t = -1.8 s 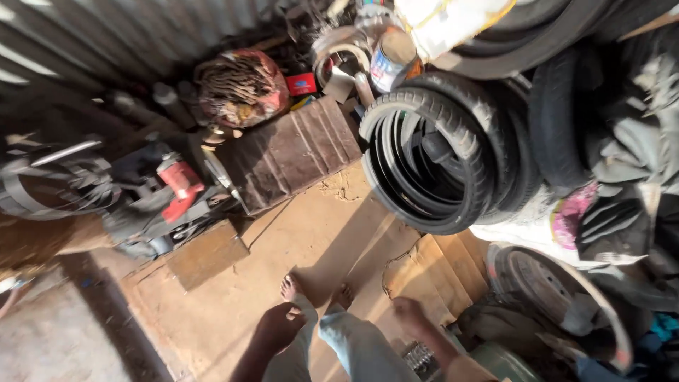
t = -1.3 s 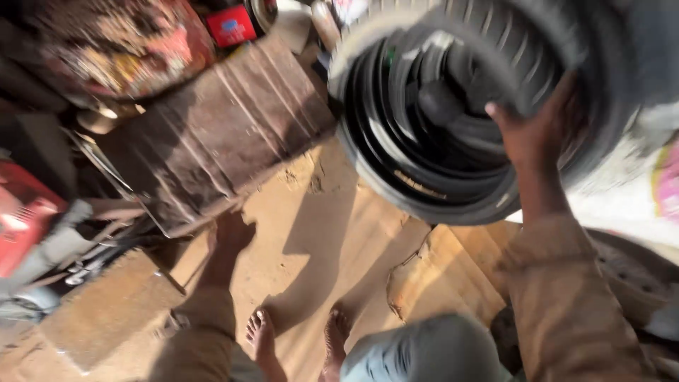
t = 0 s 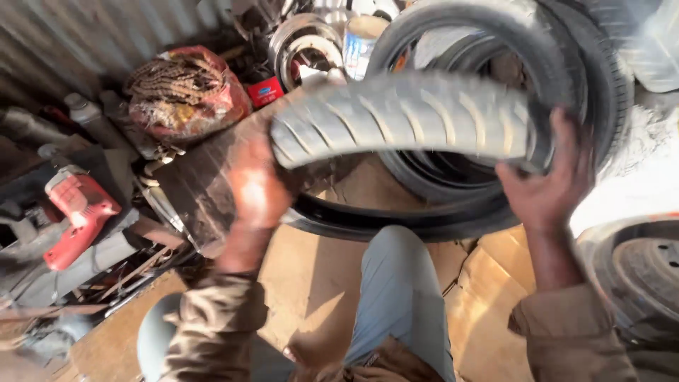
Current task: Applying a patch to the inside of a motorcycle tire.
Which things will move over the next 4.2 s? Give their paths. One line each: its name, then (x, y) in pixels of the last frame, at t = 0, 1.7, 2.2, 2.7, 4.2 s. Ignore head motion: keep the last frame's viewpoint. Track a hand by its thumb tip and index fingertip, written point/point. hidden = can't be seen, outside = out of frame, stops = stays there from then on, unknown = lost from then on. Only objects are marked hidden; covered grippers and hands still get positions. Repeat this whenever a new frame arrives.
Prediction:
motorcycle tire with grooved tread: (408, 149) (172, 124) (229, 93) (225, 106) (225, 102)
blue plastic spacer: hidden (360, 115) (285, 194) (281, 170) (266, 166)
left hand: (304, 163)/(266, 114) (26, 207)/outside (109, 171)/(8, 160) (73, 180)/outside (114, 183)/(29, 193)
right hand: (504, 158)/(555, 117) (374, 114)/(372, 118) (308, 195)/(303, 192) (285, 155)/(280, 152) (277, 170)/(279, 155)

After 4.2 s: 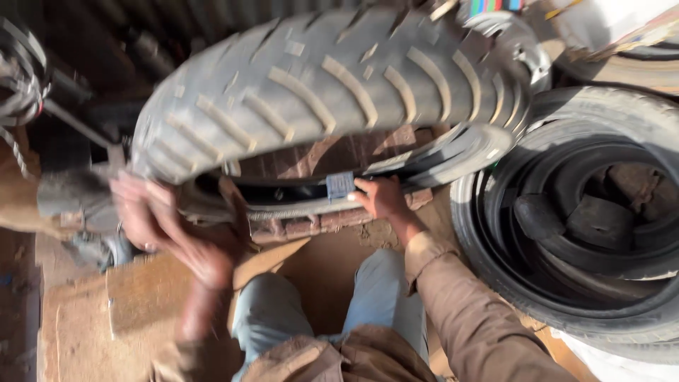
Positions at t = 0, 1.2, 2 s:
motorcycle tire with grooved tread: (334, 117) (343, 254) (358, 268)
left hand: (219, 194)/(150, 192) (324, 210)/(321, 206) (325, 217)/(320, 210)
right hand: (349, 195)/(355, 180) (357, 208)/(361, 196) (363, 214)/(356, 193)

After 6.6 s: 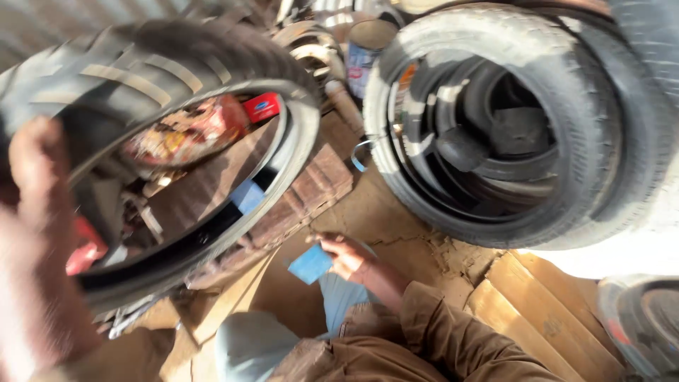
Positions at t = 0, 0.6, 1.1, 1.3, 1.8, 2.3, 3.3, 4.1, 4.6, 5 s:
motorcycle tire with grooved tread: (159, 159) (89, 234) (37, 236) (62, 215) (147, 160) (172, 153) (170, 155) (190, 147) (197, 145) (202, 138)
teal-blue plastic spacer: (310, 264) (268, 200) (288, 145) (290, 137) (197, 124) (256, 189) (218, 187) (233, 224) (228, 222) (229, 220)
left hand: (45, 137)/(26, 126) (81, 238)/outside (108, 257)/outside (101, 236)/outside (73, 305)/outside (95, 299)/outside (111, 290)/(74, 299) (125, 294)/(89, 302) (120, 293)/(87, 301) (201, 270)/(191, 276)
right hand: (320, 242)/(313, 241) (275, 192)/(274, 195) (296, 126)/(285, 138) (300, 120)/(290, 129) (205, 101)/(206, 91) (262, 175)/(263, 175) (222, 174)/(216, 161) (239, 207)/(241, 221) (248, 214)/(253, 204) (241, 217)/(253, 211)

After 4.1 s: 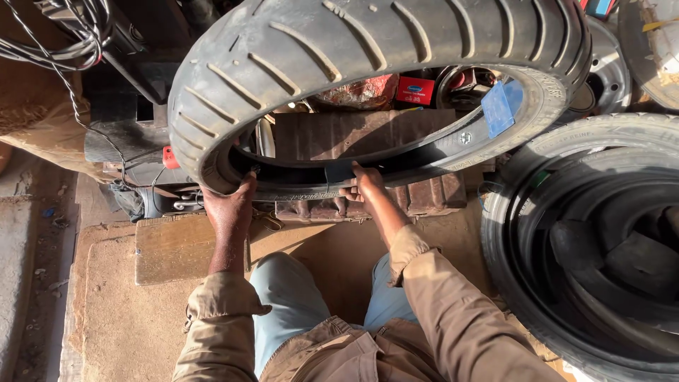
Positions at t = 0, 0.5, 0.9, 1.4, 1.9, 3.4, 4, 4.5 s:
motorcycle tire with grooved tread: (377, 90) (376, 91) (369, 86) (349, 91) (345, 96) (356, 94) (352, 95) (312, 93)
left hand: (252, 176)/(221, 164) (251, 173)/(221, 162) (308, 196)/(292, 195) (334, 180)/(321, 182) (329, 177)/(321, 181) (319, 185)/(331, 167) (323, 189)/(317, 149) (327, 193)/(318, 159)
right hand: (355, 162)/(347, 175) (363, 174)/(369, 168) (353, 173)/(362, 174) (353, 175)/(364, 175) (352, 176)/(368, 179) (365, 192)/(349, 167) (375, 199)/(379, 196) (421, 153)/(439, 144)

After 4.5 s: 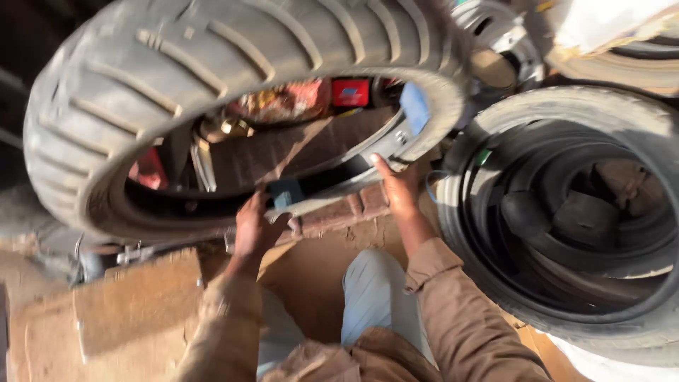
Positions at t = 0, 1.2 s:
motorcycle tire with grooved tread: (249, 117) (271, 94)
left hand: (286, 217)/(269, 184) (257, 197)/(258, 199)
right hand: (373, 159)/(391, 146) (436, 102)/(498, 71)

